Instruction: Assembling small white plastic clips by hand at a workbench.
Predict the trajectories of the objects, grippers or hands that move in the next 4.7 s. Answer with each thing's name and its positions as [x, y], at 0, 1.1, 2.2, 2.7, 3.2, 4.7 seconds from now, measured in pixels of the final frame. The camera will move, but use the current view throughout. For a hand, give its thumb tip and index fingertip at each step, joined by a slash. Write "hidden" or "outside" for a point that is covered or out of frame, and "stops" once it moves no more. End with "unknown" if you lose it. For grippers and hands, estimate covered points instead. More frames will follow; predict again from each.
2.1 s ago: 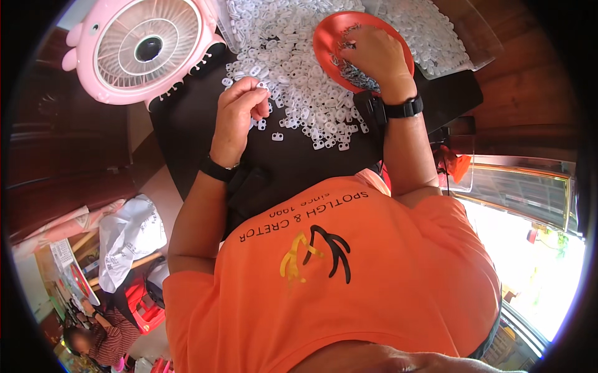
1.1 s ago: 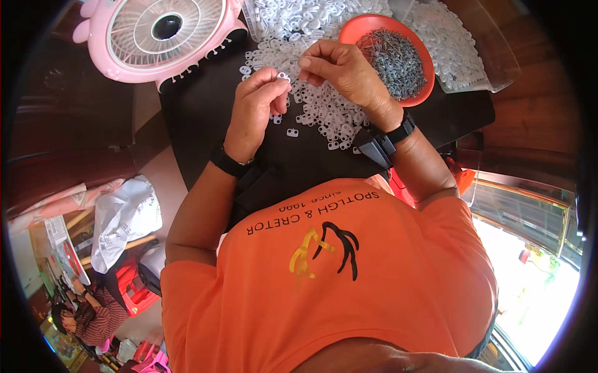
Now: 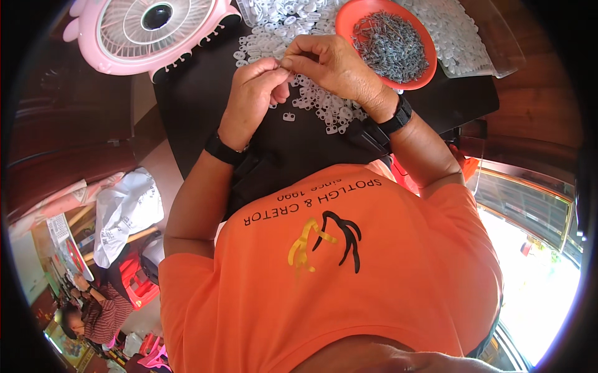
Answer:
white two-hole plastic clip plate: [279, 62] [260, 55] [268, 58] [273, 60] [225, 48] [269, 57]
left hand: [282, 68]/[289, 80] [256, 55]/[268, 65] [258, 58]/[273, 68] [265, 60]/[278, 69] [221, 51]/[232, 47] [262, 59]/[276, 64]
right hand: [286, 64]/[288, 62] [304, 59]/[306, 49] [284, 63]/[276, 56] [291, 51]/[284, 50] [295, 51]/[288, 45] [293, 54]/[283, 46]

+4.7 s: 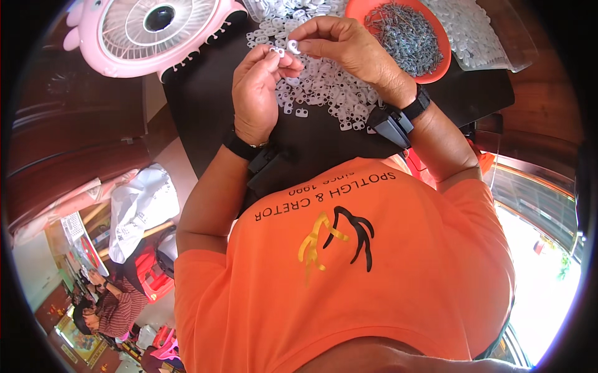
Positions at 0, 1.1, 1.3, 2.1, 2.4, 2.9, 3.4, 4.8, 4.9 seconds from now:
white two-hole plastic clip plate: [278, 51] [290, 58] [291, 59] [288, 52] [289, 54] hidden hidden hidden hidden
left hand: [270, 54]/[286, 59] [285, 58]/[293, 70] [287, 59]/[294, 72] [284, 60]/[294, 66] [280, 58]/[294, 65] [282, 56]/[297, 62] [282, 58]/[300, 67] [254, 48]/[267, 49] [256, 45]/[268, 49]
right hand: [302, 48]/[292, 40] [304, 43]/[293, 38] [303, 43]/[291, 37] [296, 66]/[286, 48] [298, 69]/[288, 50] [295, 69]/[287, 49] [298, 72]/[293, 60] [319, 78]/[315, 70] [311, 111]/[309, 104]

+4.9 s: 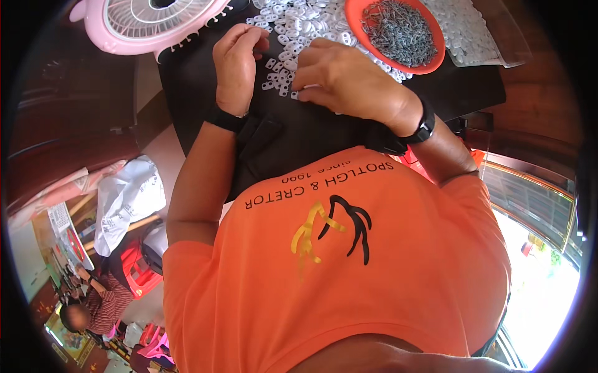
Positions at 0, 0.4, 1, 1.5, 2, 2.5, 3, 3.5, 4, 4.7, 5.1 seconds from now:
white two-hole plastic clip plate: [295, 95] [291, 80] [284, 57] [279, 39] [280, 40] [280, 43] [282, 42] [283, 43] [283, 43] [283, 41] [295, 46]
left hand: [257, 29]/[268, 35] [259, 30]/[270, 34] [274, 39]/[292, 41] [274, 39]/[288, 48] [275, 39]/[287, 49] [274, 42]/[282, 53] [277, 42]/[285, 54] [277, 42]/[285, 55] [277, 42]/[286, 54] [277, 42]/[287, 52] [290, 44]/[299, 57]
right hand: [306, 95]/[305, 89] [302, 88]/[301, 83] [296, 40]/[290, 34] [316, 34]/[312, 22] [366, 21]/[368, 20] [375, 10]/[378, 13] [369, 18]/[372, 20] [374, 11]/[375, 13] [366, 18]/[366, 18] [373, 4]/[376, 8] [323, 40]/[324, 34]

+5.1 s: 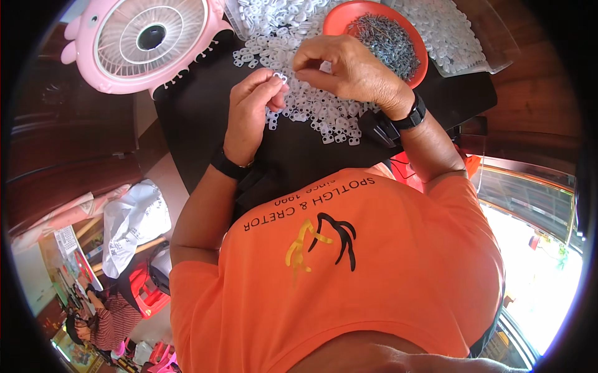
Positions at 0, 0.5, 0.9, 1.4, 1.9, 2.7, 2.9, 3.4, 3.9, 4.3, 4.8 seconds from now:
white two-hole plastic clip plate: [280, 77] [286, 84] [291, 90] [291, 89] [269, 75] [262, 70] [265, 71] [268, 73] [272, 74] [278, 77] [276, 77]
white plastic clip cover: hidden hidden hidden hidden hidden hidden hidden [279, 77] [286, 61] [283, 62] [281, 63]
left hand: [275, 78]/[285, 89] [282, 85]/[287, 96] [288, 92]/[285, 105] [288, 91]/[290, 105] [268, 77]/[275, 87] [256, 72]/[267, 83] [259, 72]/[269, 83] [260, 75]/[274, 80] [267, 77]/[280, 82] [274, 80]/[284, 88] [274, 80]/[284, 88]
right hand: [305, 72]/[306, 65] [299, 79]/[302, 77] [302, 86]/[306, 83] [300, 86]/[303, 83] [303, 73]/[297, 66] [296, 91]/[296, 84] [294, 84]/[297, 77] [289, 82]/[283, 74] [296, 63]/[288, 57] [294, 62]/[288, 57] [292, 66]/[284, 58]

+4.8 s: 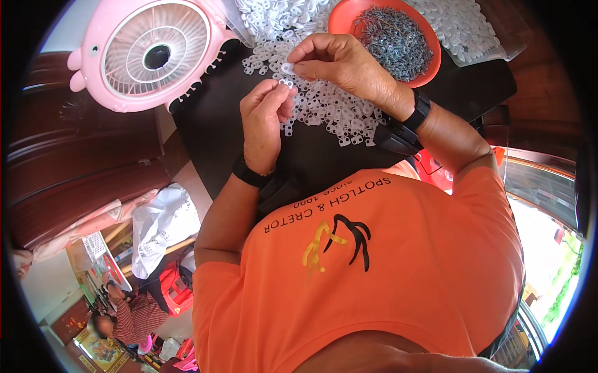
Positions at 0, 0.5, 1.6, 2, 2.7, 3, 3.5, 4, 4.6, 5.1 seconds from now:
white plastic clip cover: [288, 69] [285, 75] [287, 79] [289, 82] [294, 88] hidden hidden hidden hidden hidden
left hand: [283, 86]/[295, 93] [284, 86]/[295, 95] [282, 83]/[297, 85] [279, 84]/[293, 94] [279, 89]/[296, 100] [266, 85]/[283, 91] [239, 75]/[251, 73] [268, 73]/[266, 62] [279, 49]/[275, 43] [223, 104]/[234, 100]
right hand: [299, 71]/[291, 63] [297, 78]/[289, 71] [295, 100]/[288, 78] [297, 98]/[288, 80] [295, 100]/[286, 88] [373, 12]/outside [387, 25]/outside [346, 148]/[322, 133] [343, 77]/[323, 71] [456, 346]/[474, 368]

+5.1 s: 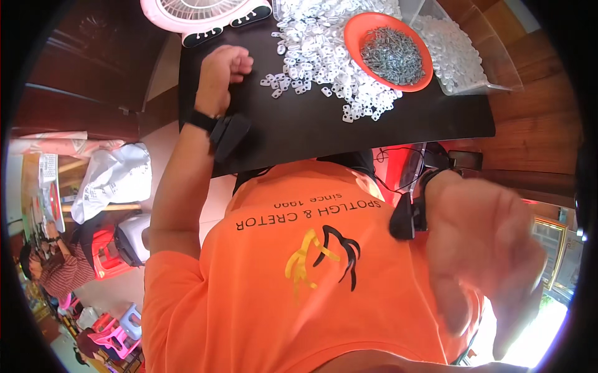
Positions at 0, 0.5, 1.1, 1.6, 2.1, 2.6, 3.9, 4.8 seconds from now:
left hand: [234, 51]/[244, 54] [269, 50]/[278, 58] [242, 28]/[252, 31] [245, 32]/[249, 35] [257, 35]/[264, 38] [282, 40]/[285, 47] [271, 43]/[274, 52] [278, 44]/[278, 54]
right hand: [441, 322]/[481, 337] [381, 146]/[388, 124] [290, 48]/[287, 40] [283, 30]/[283, 30] [280, 29]/[282, 25] [285, 33]/[283, 35] [280, 51]/[278, 49] [371, 21]/[376, 19]

